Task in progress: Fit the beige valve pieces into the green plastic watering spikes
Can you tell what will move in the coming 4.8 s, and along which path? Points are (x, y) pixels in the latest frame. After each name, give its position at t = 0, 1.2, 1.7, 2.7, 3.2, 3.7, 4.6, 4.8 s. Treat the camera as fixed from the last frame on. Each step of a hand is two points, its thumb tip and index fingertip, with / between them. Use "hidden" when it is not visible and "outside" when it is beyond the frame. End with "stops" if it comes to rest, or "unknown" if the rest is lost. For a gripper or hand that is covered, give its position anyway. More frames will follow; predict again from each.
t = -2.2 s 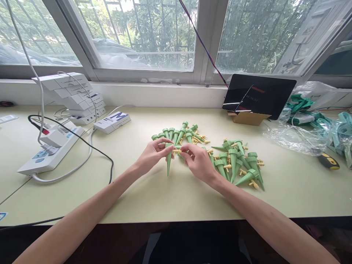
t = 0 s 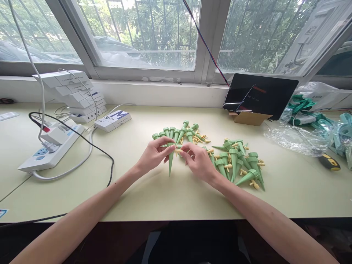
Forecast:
left hand: (176, 146)/(176, 145) (177, 146)/(176, 145) (178, 149)/(176, 143) (180, 155)/(178, 144) stops
right hand: (180, 151)/(181, 154) (180, 152)/(181, 155) (184, 150)/(184, 154) (181, 151)/(182, 153) (183, 150)/(186, 160) (181, 152)/(182, 155) (180, 152)/(181, 155) (182, 152)/(183, 158)

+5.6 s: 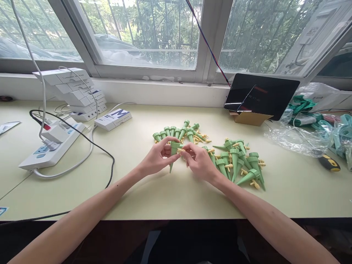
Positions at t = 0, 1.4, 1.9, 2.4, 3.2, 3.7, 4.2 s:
right hand: (181, 151)/(182, 155) (182, 152)/(184, 157) (184, 151)/(188, 161) (183, 150)/(188, 161) (182, 149)/(188, 161) (182, 149)/(188, 161) (185, 146)/(184, 150)

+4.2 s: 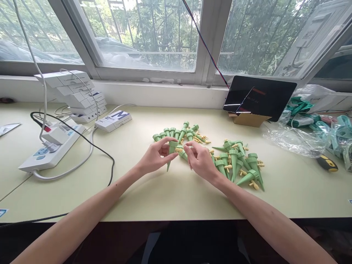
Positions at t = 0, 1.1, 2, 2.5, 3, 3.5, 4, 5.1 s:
green plastic watering spike: (171, 154) (181, 166) stops
beige valve piece: (179, 150) (181, 157) hidden hidden (181, 161) stops
left hand: (178, 154)/(178, 143) (178, 155)/(161, 160) (180, 157)/(163, 163) (175, 149)/(159, 159) (173, 151)/(158, 159) (171, 149)/(158, 158) (172, 150)/(159, 159) (174, 152)/(160, 160)
right hand: (184, 147)/(184, 151) (184, 151)/(183, 155) (183, 152)/(184, 159) (179, 159)/(190, 168) (173, 179)/(184, 186) (189, 135)/(193, 142) (188, 145)/(186, 148) (187, 149)/(185, 147)

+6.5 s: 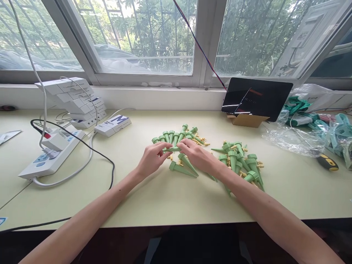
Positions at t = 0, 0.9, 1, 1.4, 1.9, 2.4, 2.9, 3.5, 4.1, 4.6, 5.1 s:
green plastic watering spike: (174, 149) (177, 147) (177, 147) (176, 147) (175, 148) (172, 152) (166, 148) stops
left hand: (172, 152)/(173, 149) (176, 154)/(176, 150) (176, 154)/(176, 149) (176, 151)/(178, 150) (176, 151)/(177, 146) (176, 152)/(176, 139) (171, 144)/(169, 136) stops
right hand: (185, 151)/(177, 152) (184, 148)/(176, 142) (183, 149)/(176, 141) (184, 148)/(177, 141) (183, 147)/(177, 141) (182, 150)/(173, 143) (182, 150)/(176, 142) (169, 169)/(170, 168) (165, 171)/(171, 164) (166, 171)/(171, 161) (166, 167)/(170, 159)

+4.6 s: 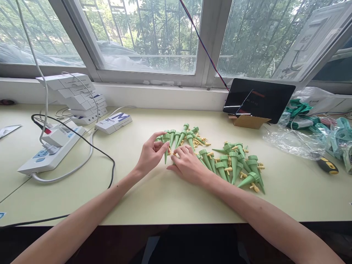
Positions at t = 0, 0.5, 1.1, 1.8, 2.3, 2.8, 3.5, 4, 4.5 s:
green plastic watering spike: (166, 147) (166, 147) (166, 146) (169, 148) (170, 150) stops
beige valve piece: (173, 153) (173, 152) (176, 149) (179, 146) stops
left hand: (171, 143)/(168, 136) (172, 143)/(169, 136) (170, 141)/(169, 135) (173, 144)/(172, 138) (175, 146)/(174, 138) stops
right hand: (166, 170)/(172, 160) (167, 166)/(171, 158) (184, 152)/(174, 151) (183, 149)/(176, 149) (180, 150)/(179, 153) (182, 148)/(179, 148) stops

